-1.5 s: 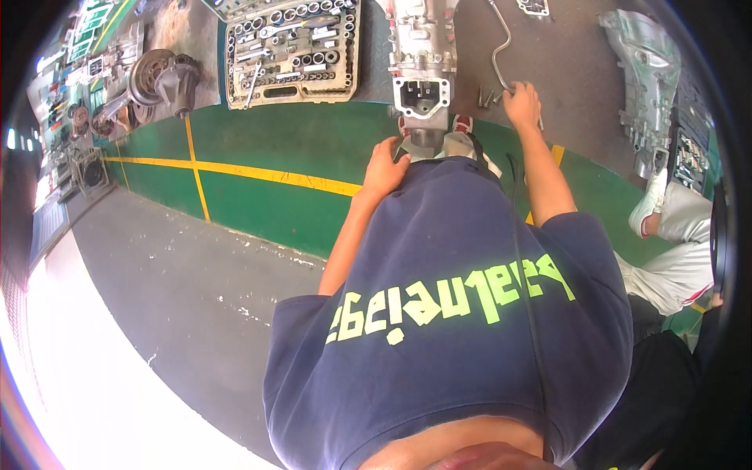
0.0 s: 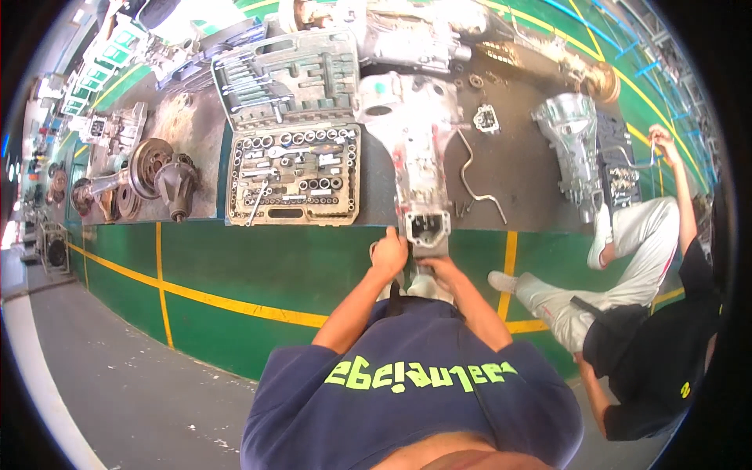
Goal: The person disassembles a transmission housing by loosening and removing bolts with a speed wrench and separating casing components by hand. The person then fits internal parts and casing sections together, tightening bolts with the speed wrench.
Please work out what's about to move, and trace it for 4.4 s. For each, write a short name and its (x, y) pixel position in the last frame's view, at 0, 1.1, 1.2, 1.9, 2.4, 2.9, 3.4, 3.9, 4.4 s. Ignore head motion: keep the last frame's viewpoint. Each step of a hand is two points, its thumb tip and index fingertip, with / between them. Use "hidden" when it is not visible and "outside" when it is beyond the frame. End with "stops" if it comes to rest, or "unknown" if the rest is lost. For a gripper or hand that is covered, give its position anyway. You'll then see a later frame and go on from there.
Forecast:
silver transmission housing assembly: (421, 164) (441, 172) (459, 168) (489, 113) (459, 99) (458, 83) (439, 92) (432, 114) (441, 127)
left hand: (400, 237)/(392, 236) (435, 202)/(427, 211) (441, 191)/(431, 202) (436, 87)/(435, 95) (422, 49)/(428, 59) (484, 124)/(437, 79) (480, 134)/(450, 82) (463, 167)/(447, 107) (480, 173)/(449, 120)
right hand: (420, 262)/(418, 252) (477, 234)/(480, 233) (482, 219)/(489, 227) (511, 108)/(518, 91) (491, 59)/(492, 48) (479, 48)/(482, 34) (467, 66)/(491, 48) (469, 96)/(495, 75) (469, 106)/(491, 75)

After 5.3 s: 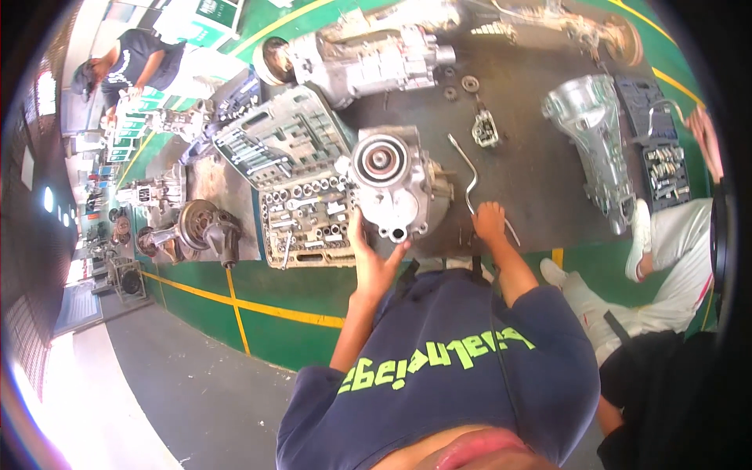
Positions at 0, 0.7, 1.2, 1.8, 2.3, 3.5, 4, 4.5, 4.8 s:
silver transmission housing assembly: (394, 188) (401, 192) (397, 179) (394, 184) (394, 184) (394, 184) (394, 184) (392, 179) (412, 179)
chrome speed wrench: (470, 193) (505, 192) (542, 323) (380, 390) (374, 316) (252, 269) (258, 198) (285, 301) (305, 313)
left hand: (406, 243)/(357, 212) (373, 229)/(368, 220) (363, 220)/(357, 210) (406, 324)/(401, 308) (367, 235)/(359, 217) (323, 174)/(330, 166) (377, 228)/(380, 216) (356, 192)/(358, 180) (379, 160)/(382, 152)
right hand: (475, 216)/(482, 210) (501, 184)/(513, 196) (591, 383)/(596, 378) (442, 438)/(502, 445) (407, 415)/(469, 361) (290, 263)/(300, 270) (278, 216)/(299, 213) (301, 360)/(344, 326) (301, 459)/(347, 396)

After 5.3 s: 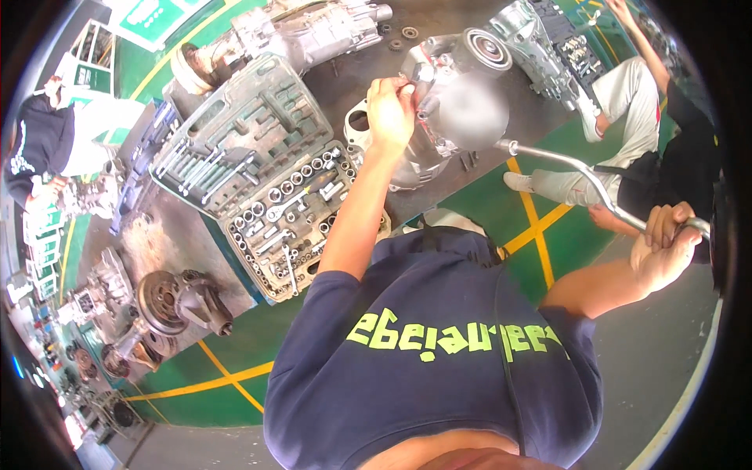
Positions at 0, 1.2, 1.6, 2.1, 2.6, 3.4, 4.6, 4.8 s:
silver transmission housing assembly: (437, 106) (520, 80) (523, 85) (520, 96) stops
chrome speed wrench: (611, 206) (583, 50) (604, 63) (570, 64) (599, 38) hidden hidden (536, 13)
left hand: (408, 90)/(404, 85) (472, 26)/(468, 27) (474, 26)/(470, 29) unknown
right hand: (698, 241)/(676, 211) (597, 23)/(581, 33) (610, 31)/(595, 48) outside/(560, 9) (580, 49)/(573, 59) outside (533, 14)/outside (554, 55)/(537, 25)

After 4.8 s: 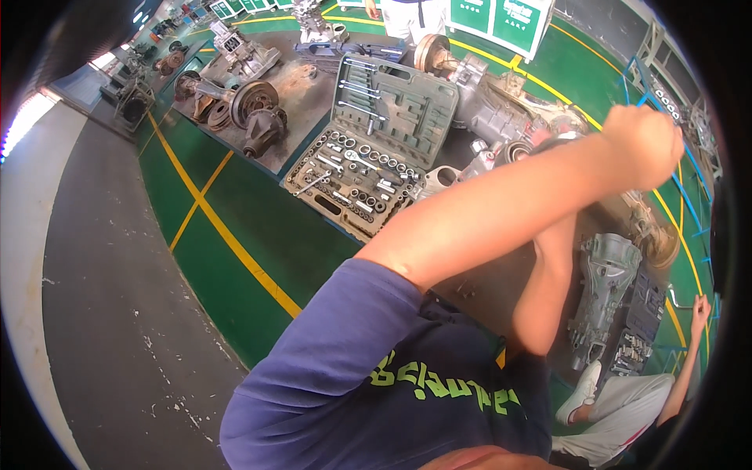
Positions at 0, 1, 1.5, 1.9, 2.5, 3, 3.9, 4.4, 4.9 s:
silver transmission housing assembly: (482, 167) (488, 192) (484, 197) (480, 201) (478, 197) (472, 202) (472, 202) (472, 202) (467, 207)
chrome speed wrench: (562, 139) (610, 185) (593, 186) (598, 194) (594, 211) (616, 151) (618, 172) (618, 182) (600, 217)
left hand: (669, 143)/(657, 149) (511, 122)/(508, 120) (504, 126)/(516, 145) (507, 130)/(513, 143) (504, 128)/(511, 141) (585, 189)/(579, 153) (637, 229)/(641, 216) (592, 195)/(588, 197) (534, 200)/(538, 147)
right hand: (538, 158)/(554, 146) (605, 193)/(596, 207) (660, 114)/(659, 118) (685, 146)/(678, 175) (670, 126)/(668, 142) (686, 143)/(681, 177) (668, 134)/(664, 177) (660, 170)/(655, 176) (618, 174)/(627, 158)

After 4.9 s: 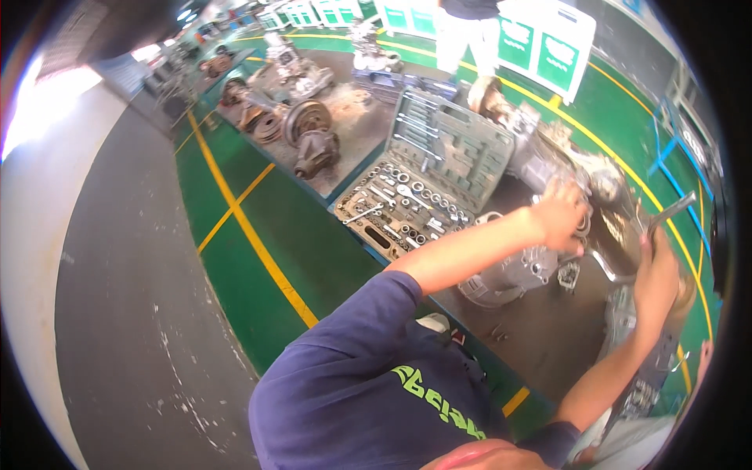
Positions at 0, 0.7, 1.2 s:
silver transmission housing assembly: (523, 261) (495, 227) (515, 226)
chrome speed wrench: (629, 273) (646, 263) (635, 234)
right hand: (647, 237)/(656, 222) (656, 251)/(655, 247) (679, 260)/(658, 244)

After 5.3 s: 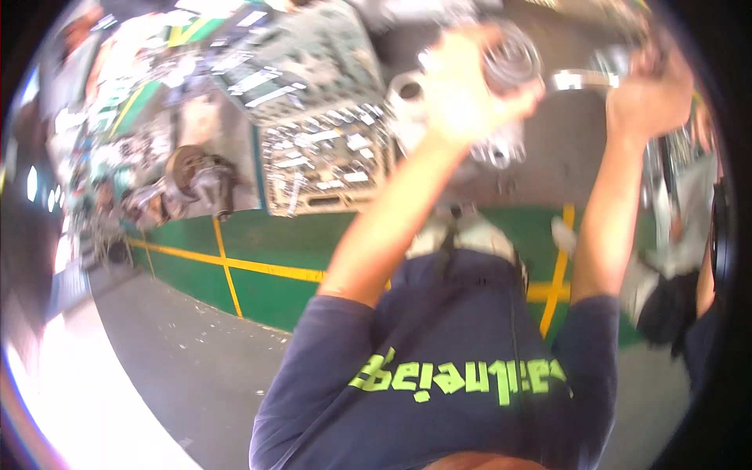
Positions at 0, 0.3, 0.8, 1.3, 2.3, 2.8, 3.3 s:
silver transmission housing assembly: (470, 112) (464, 134) (459, 137) (467, 144) (463, 132) (497, 128) (500, 128)
chrome speed wrench: hidden (586, 31) (617, 99) (576, 16) (614, 88) (596, 115) (621, 119)
left hand: (533, 95)/(494, 40) (521, 95)/(483, 45) (523, 81)/(480, 32) (526, 87)/(483, 32) (523, 82)/(471, 28) (508, 71)/(462, 26) (507, 66)/(464, 24)

